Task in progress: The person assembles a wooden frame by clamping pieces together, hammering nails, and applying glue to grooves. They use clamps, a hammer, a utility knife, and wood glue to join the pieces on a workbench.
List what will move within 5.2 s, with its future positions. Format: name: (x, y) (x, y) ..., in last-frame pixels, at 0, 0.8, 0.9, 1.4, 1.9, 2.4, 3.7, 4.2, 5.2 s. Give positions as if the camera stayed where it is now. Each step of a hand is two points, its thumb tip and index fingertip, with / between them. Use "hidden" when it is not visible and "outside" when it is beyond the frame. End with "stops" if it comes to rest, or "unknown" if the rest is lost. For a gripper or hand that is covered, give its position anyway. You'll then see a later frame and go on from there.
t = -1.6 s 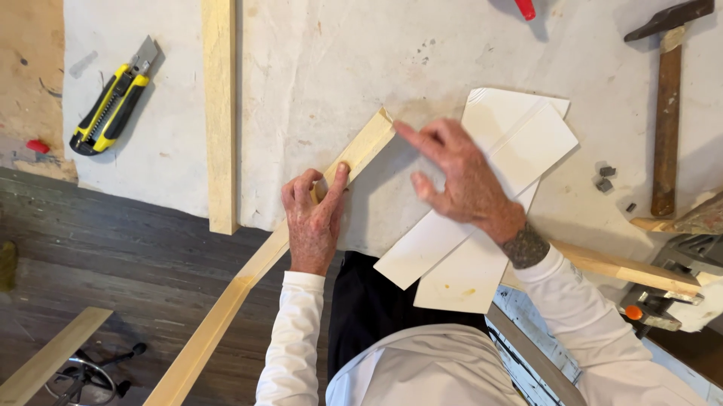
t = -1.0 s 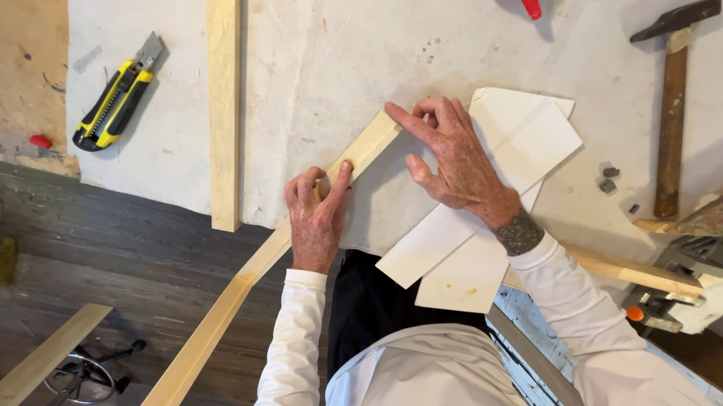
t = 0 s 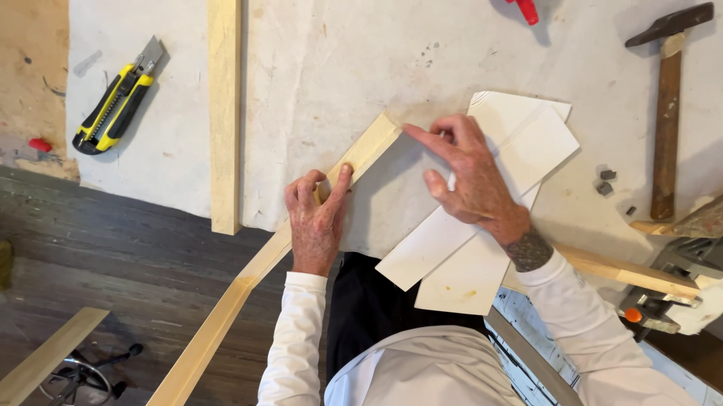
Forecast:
L-shaped wooden frame half: (273, 250) (272, 255) (272, 252) (273, 254) (274, 254) (273, 254) (208, 273) outside outside
left hand: (345, 193)/(347, 169) (343, 192)/(348, 169) (344, 191)/(347, 168) (343, 193)/(347, 168) (342, 191)/(347, 167) (343, 191)/(346, 167) (404, 252)/(422, 246) (504, 329)/(548, 323) (473, 259)/(485, 238)
right hand: (422, 176)/(404, 127) (419, 170)/(401, 121) (423, 170)/(407, 121) (415, 169)/(398, 123) (416, 175)/(400, 126) (412, 174)/(392, 119) (273, 218)/(230, 153) outside outside

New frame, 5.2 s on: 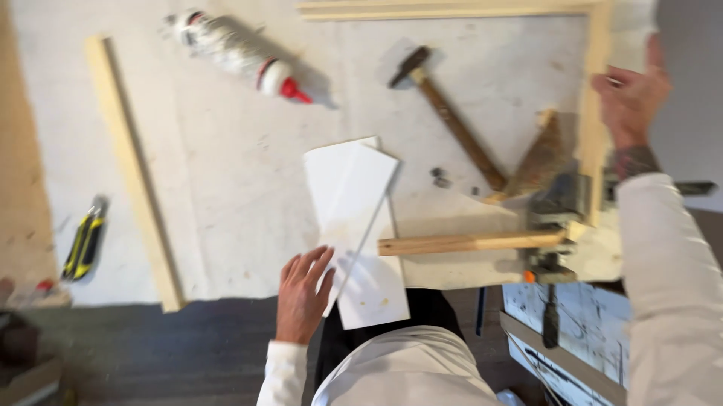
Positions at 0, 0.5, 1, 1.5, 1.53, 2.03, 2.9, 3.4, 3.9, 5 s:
L-shaped wooden frame half: (596, 23) (365, 29) (365, 29) (365, 29) (365, 29) hidden hidden hidden hidden hidden
L-shaped wooden frame half: (133, 178) (133, 178) (90, 268) outside outside (174, 323) (178, 318) (176, 319) (170, 317) (177, 319)
white glue bottle with red nozzle: (235, 54) (235, 54) (214, 74) (228, 158) (233, 156) (204, 168) (223, 162) (209, 163) hidden hidden
left hand: (331, 267)/(332, 248) (167, 203)/(115, 193) (146, 273)/(122, 255) (198, 312)/(192, 336) (200, 313)/(193, 338) (212, 318)/(200, 340) stops
right hand: (595, 78)/(654, 38) (310, 70)/(335, 57) (209, 92)/(213, 44) (216, 164)/(226, 140) (216, 163)/(230, 128) (202, 140)/(210, 134) (216, 136)/(241, 120) (210, 135)/(225, 124) unknown

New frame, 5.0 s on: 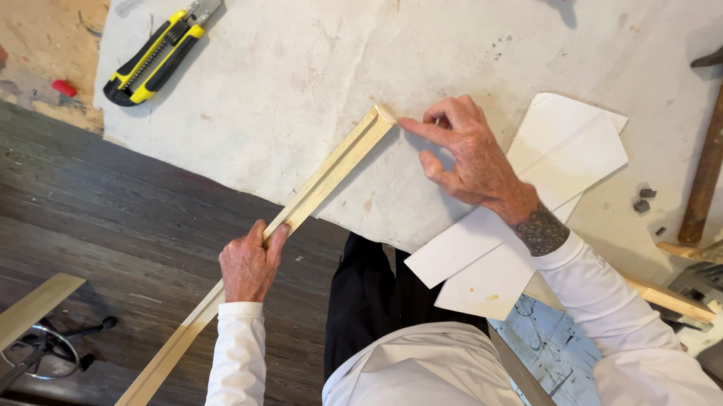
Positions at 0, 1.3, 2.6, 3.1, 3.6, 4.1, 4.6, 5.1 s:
right hand: (419, 154)/(401, 125) (401, 148)/(377, 103) (397, 151)/(376, 107) (396, 152)/(376, 106) (404, 146)/(387, 101) (414, 152)/(396, 117) (410, 150)/(392, 110) (448, 141)/(433, 92)

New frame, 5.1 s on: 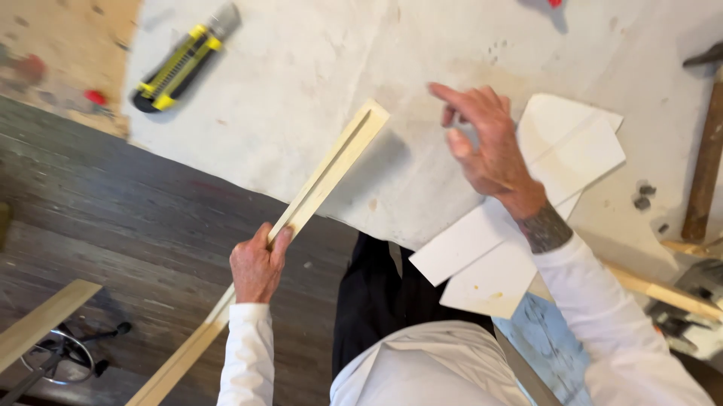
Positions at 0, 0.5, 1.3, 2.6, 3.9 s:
L-shaped wooden frame half: (280, 229) (76, 274) (218, 233) (258, 199) (261, 204)
white glue bottle with red nozzle: (554, 3) (554, 3) (554, 3) (554, 3) outside
left hand: (286, 229)/(271, 247) outside (34, 385)/(28, 373) (355, 152)/(369, 128) (349, 147)/(367, 126)
right hand: (447, 138)/(432, 93) (561, 121)/(574, 57) (355, 158)/(332, 113) (445, 136)/(425, 82) outside

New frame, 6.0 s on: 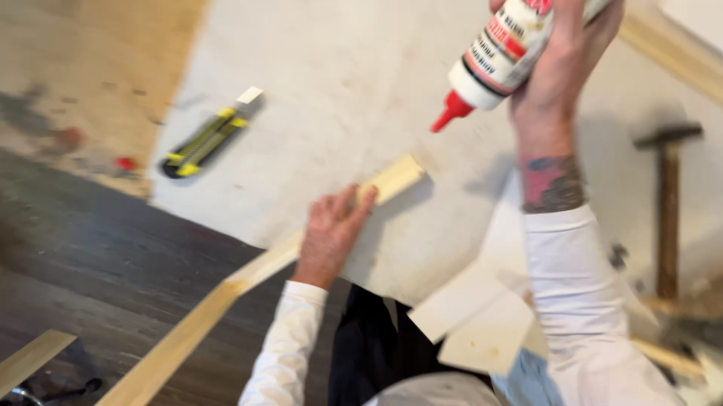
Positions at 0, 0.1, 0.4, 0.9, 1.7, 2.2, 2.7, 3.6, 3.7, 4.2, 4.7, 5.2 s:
L-shaped wooden frame half: (260, 268) (256, 272) (258, 271) (270, 270) (287, 261) stops
white glue bottle with red nozzle: (508, 39) (401, 3) (242, 16) (251, 33) stops
left hand: (358, 213)/(371, 191) (350, 214)/(372, 189) (341, 213)/(374, 190) (368, 214)/(377, 192) stops
right hand: outside outside (243, 31)/outside (423, 95)/(412, 57) (446, 203)/(432, 164) (449, 187)/(431, 152) (440, 187)/(421, 147) (444, 187)/(418, 153) (448, 184)/(420, 150) (441, 183)/(419, 148) (443, 180)/(421, 145) (450, 187)/(426, 158)

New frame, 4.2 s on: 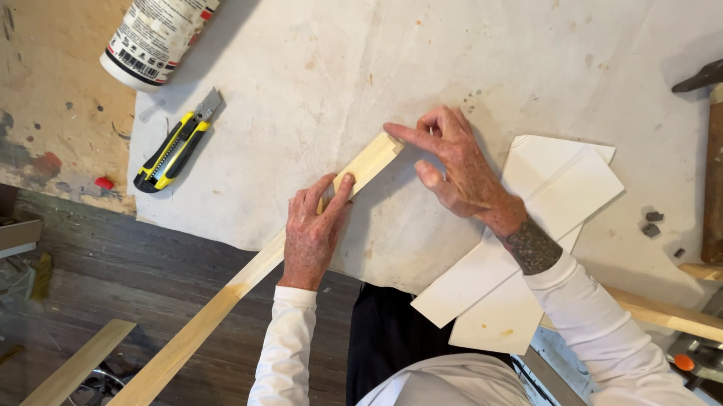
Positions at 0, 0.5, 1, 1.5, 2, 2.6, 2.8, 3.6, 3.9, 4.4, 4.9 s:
right hand: (416, 168)/(390, 128) (416, 166)/(390, 126) (425, 172)/(399, 140) (435, 169)/(406, 141) (426, 182)/(399, 146) (423, 194)/(400, 147) (425, 186)/(404, 135) (415, 196)/(397, 143) (415, 197)/(401, 142) (445, 157)/(402, 129) (420, 185)/(399, 139)

